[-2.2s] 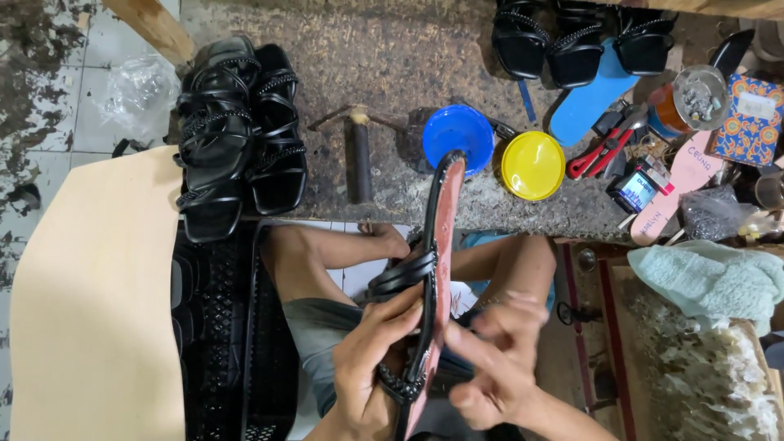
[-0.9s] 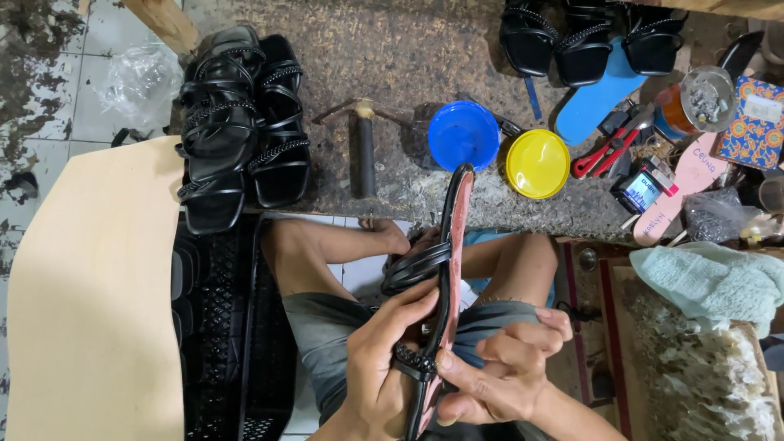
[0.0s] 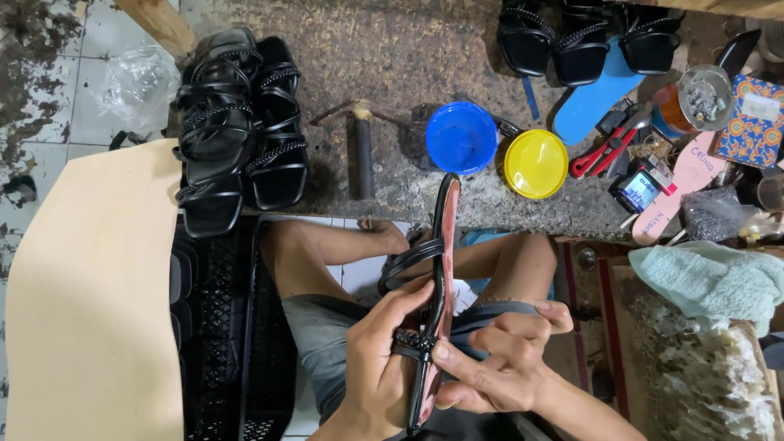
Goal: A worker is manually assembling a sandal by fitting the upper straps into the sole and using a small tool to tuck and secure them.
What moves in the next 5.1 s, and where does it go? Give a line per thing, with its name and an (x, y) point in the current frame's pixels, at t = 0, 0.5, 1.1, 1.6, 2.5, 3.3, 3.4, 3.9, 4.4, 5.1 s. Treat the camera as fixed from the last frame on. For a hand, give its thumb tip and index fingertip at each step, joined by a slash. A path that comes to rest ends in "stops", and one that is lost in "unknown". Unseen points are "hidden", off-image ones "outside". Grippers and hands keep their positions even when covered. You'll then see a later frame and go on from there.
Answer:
black strappy sandal with pink underside: (435, 303) (413, 281) (391, 263) (419, 265) (447, 286) (410, 274) (406, 270) (407, 262) (429, 280) (432, 289)
left hand: (433, 326)/(436, 285) (400, 297)/(410, 261) (377, 273)/(386, 249) (410, 280)/(417, 246) (439, 305)/(451, 273) (400, 285)/(408, 257) (388, 283)/(402, 253) (390, 272)/(405, 242) (414, 295)/(431, 260) (415, 291)/(439, 269)
right hand: (450, 400)/(436, 350) (426, 413)/(405, 363) (458, 186)/(468, 169) (429, 370)/(410, 312) (452, 396)/(438, 345) (463, 204)/(472, 173) (451, 166)/(466, 140) (495, 239)/(473, 218) (431, 396)/(416, 326) (415, 418)/(404, 358)

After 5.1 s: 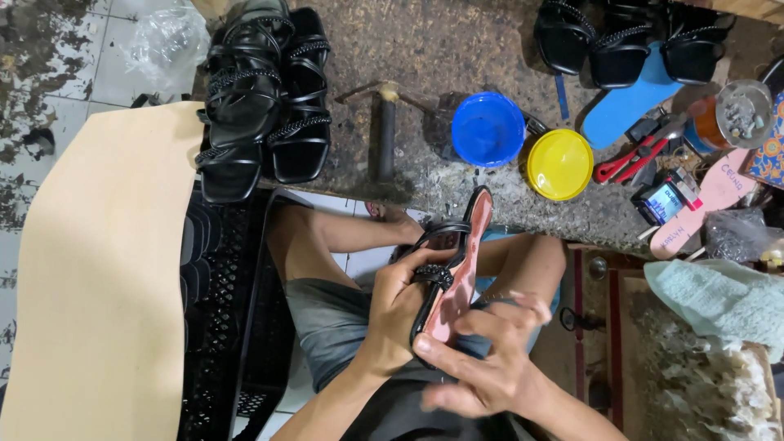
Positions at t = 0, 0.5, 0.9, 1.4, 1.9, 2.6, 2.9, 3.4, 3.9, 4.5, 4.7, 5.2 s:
black strappy sandal with pink underside: (454, 277) (453, 282) (451, 287) (445, 285) (399, 258) (402, 292) (404, 298) (407, 270) (398, 246) (403, 243) (409, 246) (413, 288)
left hand: (438, 276)/(463, 258) (436, 274)/(461, 261) (435, 277)/(461, 260) (434, 268)/(456, 264) (407, 241)/(427, 237) (394, 260)/(416, 260) (383, 262)/(405, 262) (393, 254)/(417, 256) (384, 217)/(423, 216) (403, 222)/(440, 222) (414, 234)/(450, 236) (412, 266)/(444, 269)
right hand: (428, 403)/(422, 342) (429, 392)/(421, 340) (421, 400)/(421, 328) (420, 388)/(414, 328) (482, 177)/(502, 146) (489, 264)/(467, 207) (497, 271)/(485, 209) (409, 364)/(406, 301) (452, 243)/(460, 210) (522, 240)/(482, 209) (425, 356)/(427, 293) (475, 309)/(499, 220)

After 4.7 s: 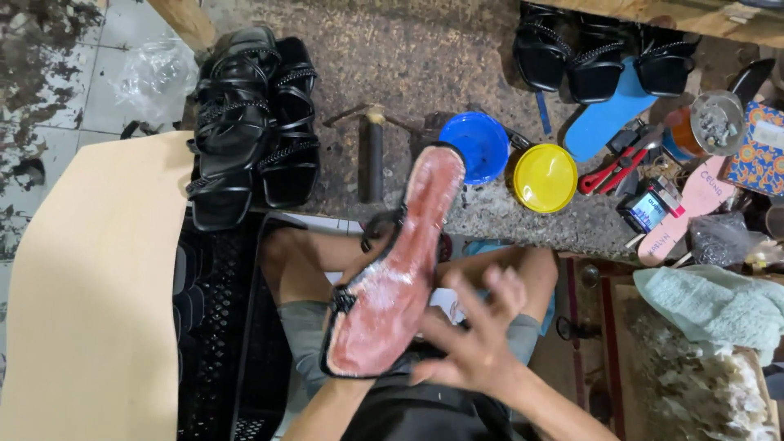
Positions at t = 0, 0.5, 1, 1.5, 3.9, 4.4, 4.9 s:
black strappy sandal with pink underside: (394, 269) (401, 311) (393, 275) (390, 280) hidden hidden hidden
left hand: (399, 257)/(434, 257) (398, 289)/(430, 290) (428, 269)/(459, 270) (442, 262)/(469, 265) unknown
right hand: (413, 380)/(412, 316) (459, 332)/(478, 243) (384, 406)/(388, 314) (398, 376)/(402, 292) unknown

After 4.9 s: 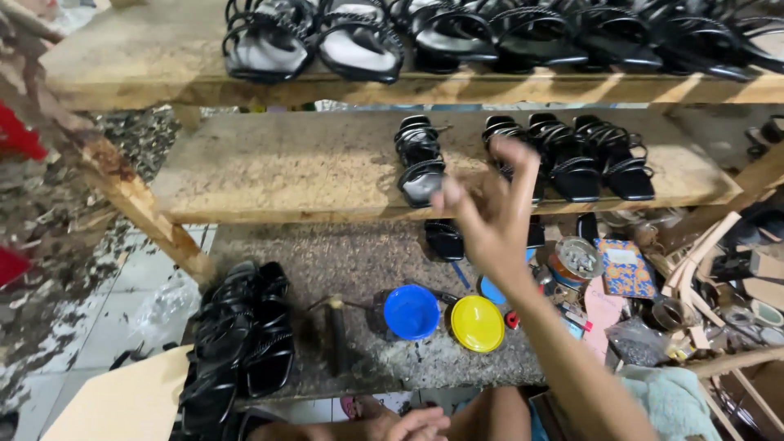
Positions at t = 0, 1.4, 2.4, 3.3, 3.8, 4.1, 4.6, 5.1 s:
black strappy sandal with pink underside: (220, 337) (371, 408) (349, 347) (359, 361) (363, 365) (359, 358) (345, 340) (342, 341)
left hand: (430, 428)/(441, 413) (338, 428)/(399, 406) outside/(380, 392) outside/(388, 404) outside/(391, 405) outside/(395, 404) outside/(367, 386) outside/(370, 393)
right hand: (447, 185)/(485, 153) (414, 347)/(419, 305) outside/(402, 401) outside/(407, 434) outside outside (397, 321)/(403, 302) (439, 400)/(413, 381)

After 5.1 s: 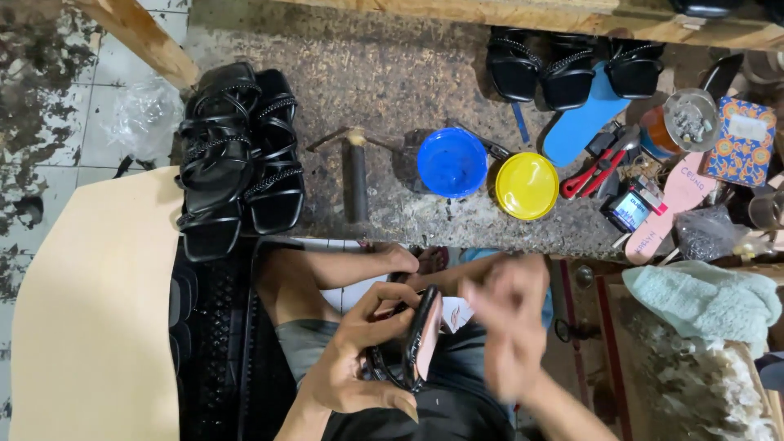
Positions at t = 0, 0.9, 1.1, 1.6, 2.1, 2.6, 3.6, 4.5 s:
black strappy sandal with pink underside: (416, 343) (437, 379) (439, 383) (430, 384) (421, 378) (389, 358) (429, 394) (429, 390)
left hand: (408, 404)/(411, 312) outside/(438, 342) (420, 434)/(446, 338) (418, 424)/(444, 329) (412, 409)/(437, 315) (358, 337)/(390, 280) (412, 395)/(446, 314) (424, 383)/(447, 311)
right hand: (500, 321)/(466, 290) outside/(461, 379) outside/(459, 377) (462, 420)/(451, 360) (444, 418)/(431, 362) (440, 196)/(451, 174) (472, 406)/(452, 338) outside/(448, 400)

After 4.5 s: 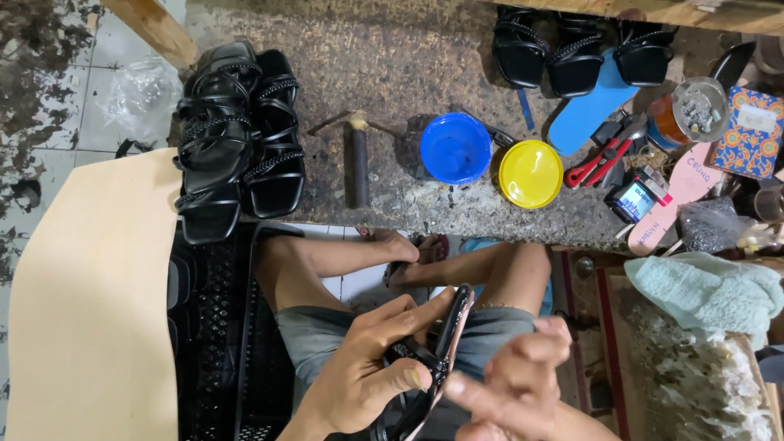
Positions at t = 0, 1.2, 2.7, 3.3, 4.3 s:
black strappy sandal with pink underside: (432, 370) (425, 307) (435, 348) (434, 344) (432, 342)
left hand: (429, 361)/(451, 292) (332, 306)/(403, 310) (382, 393)/(430, 356) (377, 393)/(425, 354) (385, 390)/(433, 355)
right hand: (474, 434)/(451, 381) (484, 277)/(544, 201) (468, 387)/(454, 344) (452, 395)/(452, 335) (468, 379)/(454, 333)

